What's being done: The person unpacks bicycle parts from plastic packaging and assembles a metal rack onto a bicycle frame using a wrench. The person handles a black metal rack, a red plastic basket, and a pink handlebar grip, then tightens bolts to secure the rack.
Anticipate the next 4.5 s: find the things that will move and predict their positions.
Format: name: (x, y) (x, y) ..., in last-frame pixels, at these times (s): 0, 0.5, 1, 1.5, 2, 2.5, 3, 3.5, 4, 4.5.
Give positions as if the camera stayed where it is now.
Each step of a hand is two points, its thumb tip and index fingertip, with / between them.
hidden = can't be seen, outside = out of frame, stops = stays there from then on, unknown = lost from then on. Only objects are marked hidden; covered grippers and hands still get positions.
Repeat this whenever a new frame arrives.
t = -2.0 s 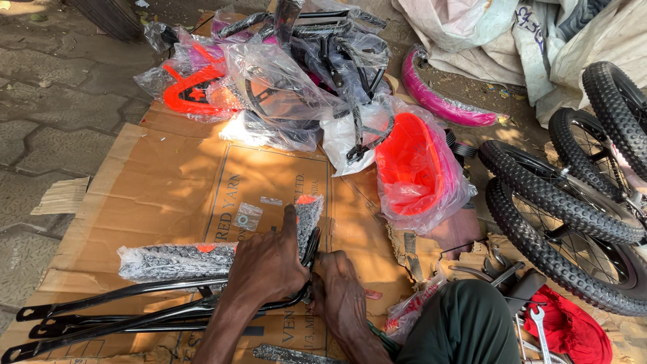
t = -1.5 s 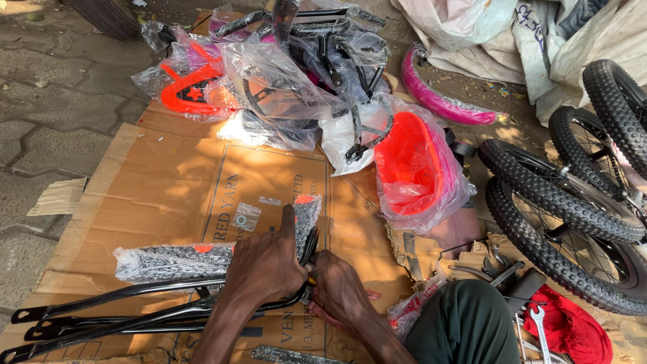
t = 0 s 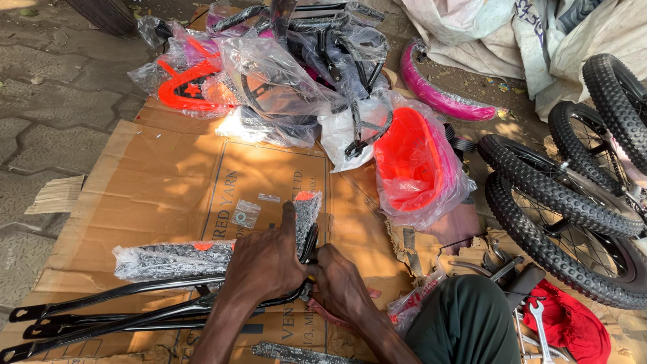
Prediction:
black metal rack with bubble-wrapped seat and backrest: (204, 271) (207, 270) (206, 271) (248, 159) (223, 131) (208, 125) (178, 125) (199, 116) (223, 121) (214, 112)
yellow screwdriver with green handle: hidden (314, 279) (312, 279) (334, 298) stops
left hand: (303, 269)/(281, 204) (300, 269)/(281, 206) (302, 266)/(280, 205) (255, 206)/(183, 98) (252, 184)/(92, 76) (221, 187)/(100, 87) (153, 192)/(63, 74) (187, 192)/(88, 104) (213, 182)/(102, 96) (201, 175)/(98, 124)
right hand: (311, 272)/(316, 265) (314, 284)/(315, 269) (315, 260)/(314, 266) (328, 183)/(332, 149) (304, 137)/(295, 111) (291, 146)/(296, 103) (311, 156)/(292, 128) (303, 169)/(307, 129) (319, 171)/(325, 136) (309, 132)/(306, 127)

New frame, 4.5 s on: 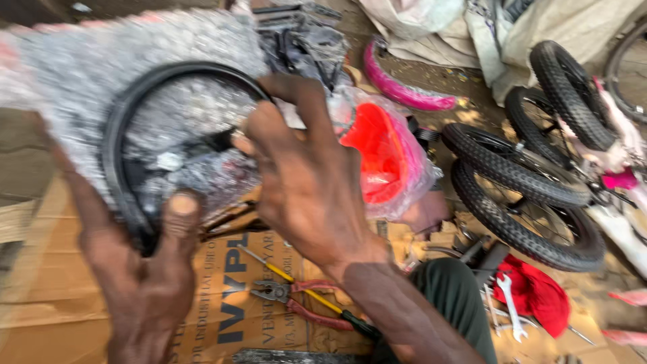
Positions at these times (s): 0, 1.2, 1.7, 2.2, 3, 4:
black metal rack with bubble-wrapped seat and backrest: (162, 126) (245, 218) (247, 222) (249, 221) (247, 222) (249, 211)
red cloth: (534, 293) (534, 293) (551, 277) (566, 309) (552, 352) (552, 352)
dark gray flat tool: (489, 263) (489, 263) (489, 263) (507, 315) (516, 360) (514, 344)
left hand: (156, 189)/(45, 147) (251, 246)/(232, 190) (249, 248)/(229, 190) (246, 247)/(228, 189) (245, 248)/(226, 190) (246, 237)/(225, 182)
right hand: (259, 139)/(254, 134) (499, 327)/(512, 325) (501, 281)/(482, 256) (511, 291)/(503, 278) (542, 293)/(524, 282) outside/(542, 362)

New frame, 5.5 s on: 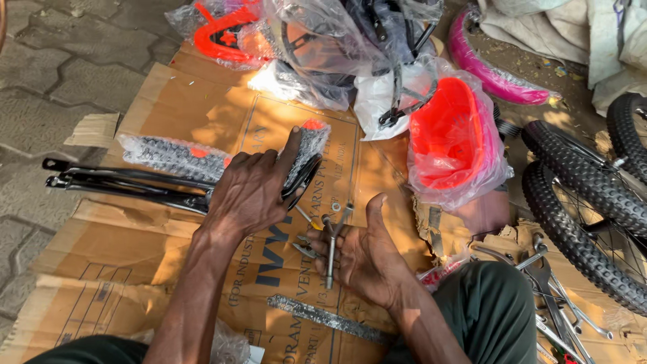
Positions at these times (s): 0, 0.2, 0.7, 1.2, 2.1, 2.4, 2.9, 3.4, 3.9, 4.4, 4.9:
black metal rack with bubble-wrapped seat and backrest: (202, 174) (202, 173) (200, 175) (196, 170) (192, 171) (192, 170) (194, 166) (179, 164) (222, 120) (220, 128) (197, 106)
Y-shaped socket wrench: (333, 235) (341, 223) (345, 193) (326, 190) (335, 195) (327, 196) (323, 190) (323, 209) (341, 221) (355, 224) (350, 188)
left hand: (278, 198)/(291, 131) (288, 195)/(288, 132) (291, 187)/(276, 121) (288, 187)/(273, 118) (278, 190)/(308, 156) (283, 183)/(296, 159) (280, 174)/(282, 128) (268, 166)/(243, 102) (264, 140)/(210, 68) (267, 160)/(219, 98) (243, 142)/(152, 69)
right hand: (384, 197)/(316, 233) (345, 217)/(319, 216) (342, 197)/(336, 191) (334, 210)/(330, 196) (344, 173)/(324, 210) (328, 183)/(336, 190) (320, 182)/(308, 207) (334, 217)/(336, 182) (343, 231)/(338, 211) (359, 241)/(351, 202) (337, 200)/(366, 168)

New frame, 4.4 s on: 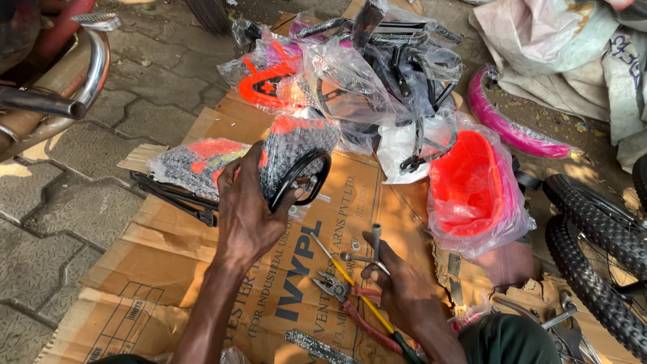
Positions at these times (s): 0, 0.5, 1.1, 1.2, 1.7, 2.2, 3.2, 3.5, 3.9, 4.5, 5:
black metal rack with bubble-wrapped seat and backrest: (253, 167) (236, 149) (231, 156) (228, 159) (234, 155) (236, 159) (223, 169) (223, 173) (229, 178) stops
Y-shaped socket wrench: (374, 261) (370, 226) (309, 199) (314, 203) (341, 223) (347, 216) (335, 209) (344, 217) (336, 230) (334, 226) (330, 222)
left hand: (293, 197)/(254, 141) (273, 180)/(203, 119) (277, 188)/(218, 124) (278, 188)/(220, 125) (271, 185)/(212, 122) (270, 194)/(221, 127) (280, 196)/(233, 132) (282, 203)/(246, 137) (284, 207)/(255, 141) (289, 205)/(261, 141) (286, 206)/(255, 140)
right hand: (378, 278)/(370, 239) (357, 237)/(386, 207) (313, 212)/(308, 193) (312, 209)/(306, 192) (332, 228)/(328, 220) (345, 230)/(359, 203) (346, 220)/(336, 202) (350, 218)/(363, 210) (334, 229)/(335, 238) (336, 228)/(368, 222) (326, 230)/(327, 205)

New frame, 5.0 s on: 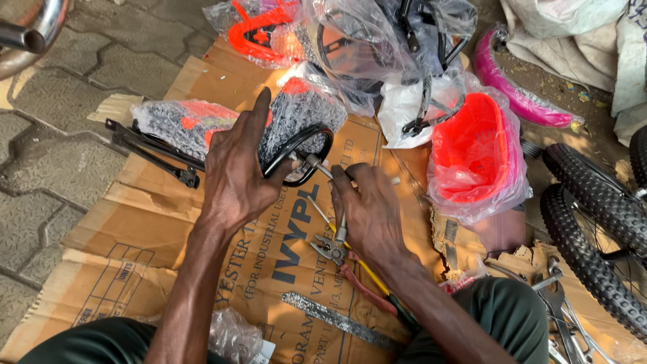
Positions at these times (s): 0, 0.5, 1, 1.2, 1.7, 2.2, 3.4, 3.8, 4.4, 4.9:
black metal rack with bubble-wrapped seat and backrest: (233, 131) (231, 133) (225, 132) (223, 131) (221, 126) (226, 127) (223, 127) (226, 124) (217, 125) (218, 127)
Y-shaped socket wrench: (339, 187) (337, 200) (330, 200) (327, 195) (328, 192) (331, 189) (329, 186) (363, 190) (333, 177) (357, 189)
left hand: (293, 168)/(262, 91) (290, 168)/(260, 94) (283, 163)/(246, 102) (288, 160)/(245, 97) (299, 168)/(250, 96) (294, 165)/(251, 96) (291, 161)/(248, 90) (282, 154)/(235, 84) stops
right hand: (334, 195)/(337, 168) (340, 174)/(324, 179) (314, 191)/(316, 167) (311, 186)/(310, 154) (316, 169)/(305, 186) (331, 178)/(316, 195) (346, 170)/(316, 177) (346, 184)/(347, 178) (329, 173)/(334, 153) (342, 177)/(332, 173)

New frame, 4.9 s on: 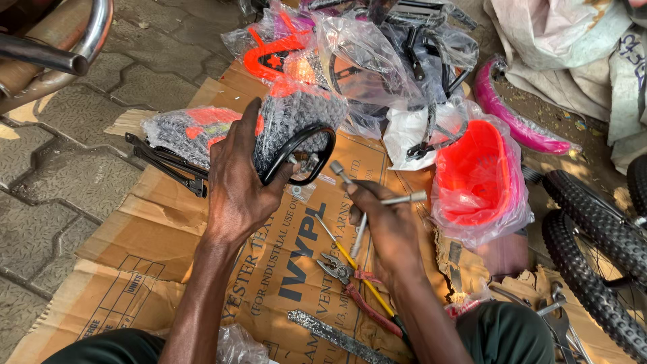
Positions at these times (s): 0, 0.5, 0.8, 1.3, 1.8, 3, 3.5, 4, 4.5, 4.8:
black metal rack with bubble-wrapped seat and backrest: (238, 140) (241, 141) (238, 139) (247, 138) (245, 139) (244, 135) (245, 139) (253, 144) (229, 77) (151, 81)
Y-shaped socket wrench: (367, 203) (349, 201) (354, 196) (362, 219) (348, 208) (346, 217) (330, 205) (332, 227) (342, 254) (337, 249)
left hand: (294, 169)/(256, 104) (294, 174)/(260, 111) (294, 179)/(265, 119) (293, 176)/(260, 114) (293, 181)/(266, 117) (289, 173)/(262, 111) (293, 176)/(271, 114) (299, 186)/(284, 128) (243, 136)/(178, 73) (29, 94)/(43, 64)
right hand: (353, 191)/(343, 187) (350, 196)/(338, 167) (336, 179)/(330, 189) (344, 195)/(326, 202) (336, 201)/(340, 178) (328, 207)/(323, 205) (327, 201)/(318, 172) (325, 190)/(318, 205) (346, 265)/(349, 217) (358, 217)/(346, 204)

